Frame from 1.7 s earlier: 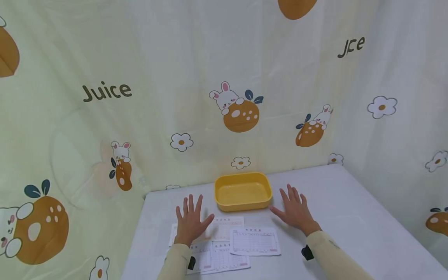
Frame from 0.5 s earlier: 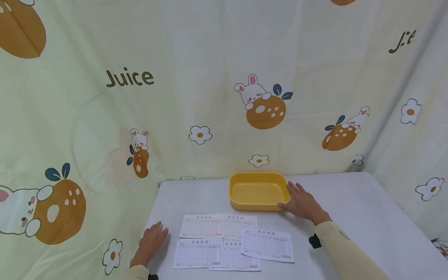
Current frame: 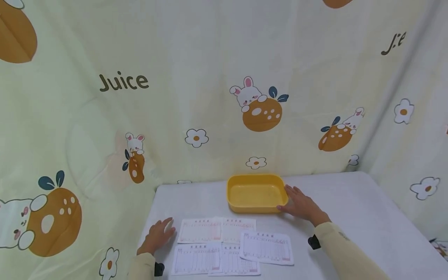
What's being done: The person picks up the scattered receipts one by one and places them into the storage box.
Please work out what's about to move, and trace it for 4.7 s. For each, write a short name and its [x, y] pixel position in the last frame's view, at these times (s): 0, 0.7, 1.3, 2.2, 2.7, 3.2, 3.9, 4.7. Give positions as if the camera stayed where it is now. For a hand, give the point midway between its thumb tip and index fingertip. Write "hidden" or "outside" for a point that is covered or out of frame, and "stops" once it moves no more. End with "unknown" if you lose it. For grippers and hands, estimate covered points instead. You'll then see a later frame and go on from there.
red-printed paper receipt: [200, 230] [199, 227] [201, 220] [191, 209] [195, 192] [215, 185] [246, 187] [253, 197]
left hand: [182, 221] [194, 219] [191, 220] [179, 211] [182, 195] [202, 184] [234, 179] [245, 181]

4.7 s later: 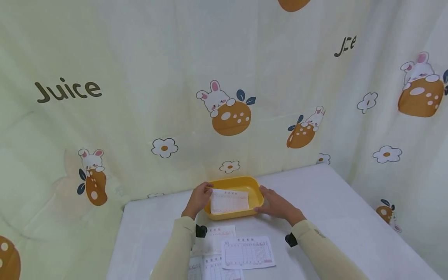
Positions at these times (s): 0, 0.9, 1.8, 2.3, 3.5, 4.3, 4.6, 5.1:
dark-printed paper receipt: [195, 269] [195, 269] [195, 269] outside [164, 265] [172, 234] [183, 222] [205, 203]
left hand: [220, 186] [190, 193] [161, 247] [162, 260] [152, 250] [158, 224] [168, 212] [191, 195]

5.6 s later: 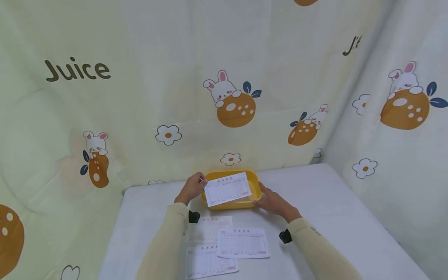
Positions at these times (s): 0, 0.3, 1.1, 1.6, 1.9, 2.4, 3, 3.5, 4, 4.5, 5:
red-printed paper receipt: [209, 229] [209, 229] [209, 229] [209, 229] [209, 229] [209, 229] [208, 221] [205, 218] [197, 217] [184, 220] [179, 216]
left hand: [214, 180] [219, 177] [209, 171] [200, 178] [196, 194] [199, 211] [195, 209] [192, 207] [184, 207] [171, 210] [166, 208]

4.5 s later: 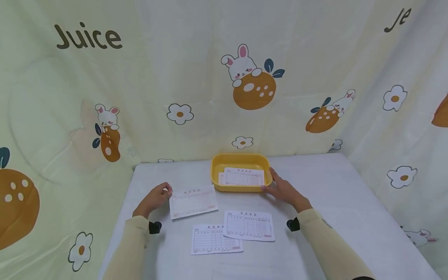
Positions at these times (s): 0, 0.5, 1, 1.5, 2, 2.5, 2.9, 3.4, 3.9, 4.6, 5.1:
red-printed paper receipt: [193, 202] [188, 198] [194, 188] [212, 173] [228, 167] [238, 167] [242, 172] [243, 176] stops
left hand: [181, 192] [175, 189] [180, 180] [199, 163] [215, 158] [225, 157] [231, 160] [226, 154] [210, 159] [203, 184] [225, 198]

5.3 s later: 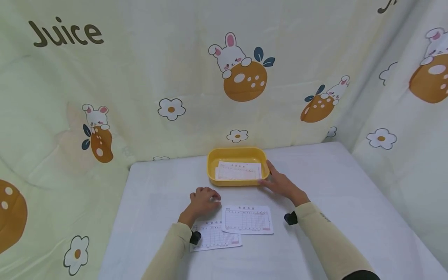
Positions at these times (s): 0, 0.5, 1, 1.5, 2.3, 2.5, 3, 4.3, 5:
dark-printed paper receipt: [247, 219] [247, 219] [247, 216] [247, 215] [246, 213] [243, 211] [241, 213] [237, 188] [240, 159]
left hand: [228, 200] [233, 204] [233, 203] [232, 201] [231, 199] [230, 197] [229, 196] [221, 177] [224, 150]

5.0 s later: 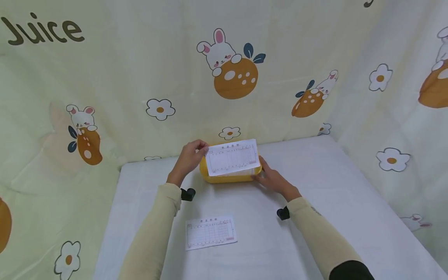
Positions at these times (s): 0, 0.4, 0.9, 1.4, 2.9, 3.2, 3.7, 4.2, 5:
dark-printed paper receipt: [232, 157] [235, 151] [234, 150] [231, 155] [230, 167] stops
left hand: [216, 148] [218, 143] [219, 144] [219, 148] [210, 154] [200, 163] [193, 198] [194, 217] [194, 216]

